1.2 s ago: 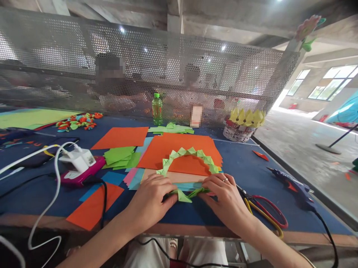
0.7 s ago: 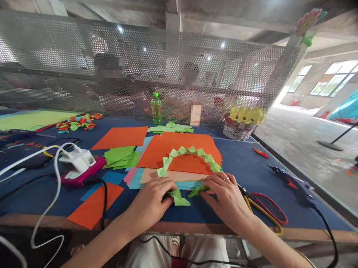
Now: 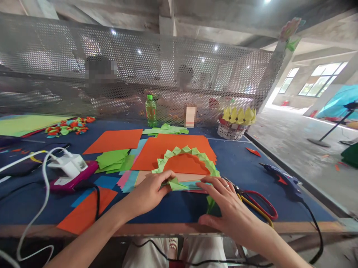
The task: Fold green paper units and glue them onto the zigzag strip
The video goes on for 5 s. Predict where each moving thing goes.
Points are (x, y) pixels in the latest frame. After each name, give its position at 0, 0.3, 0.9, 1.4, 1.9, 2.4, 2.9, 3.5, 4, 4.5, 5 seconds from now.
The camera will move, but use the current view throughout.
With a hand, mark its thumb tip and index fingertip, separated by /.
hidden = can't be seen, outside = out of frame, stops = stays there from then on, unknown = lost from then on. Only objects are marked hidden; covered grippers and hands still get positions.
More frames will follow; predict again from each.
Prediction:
blue hot glue gun: (282, 179) (282, 179) (282, 179) (282, 179) (282, 179) (284, 176) (279, 172) (232, 201) (223, 200) (221, 202) (219, 203)
left hand: (173, 186)/(178, 182) (178, 204)/(182, 181) (175, 195)/(184, 189) (185, 194)/(188, 188) (180, 190)/(185, 190) (177, 193)/(186, 192) (173, 199)/(182, 187) (172, 204)/(185, 188) (172, 199)/(187, 186) (185, 210)/(189, 186) (189, 202)/(191, 188)
right hand: (203, 213)/(197, 188) (206, 203)/(201, 184) (184, 202)/(185, 195) (194, 194)/(187, 186) (213, 194)/(208, 184) (282, 181)/(294, 194) (281, 186)/(279, 181) (228, 208)/(237, 202) (224, 204)/(230, 197) (225, 207)/(227, 197) (223, 207)/(222, 197)

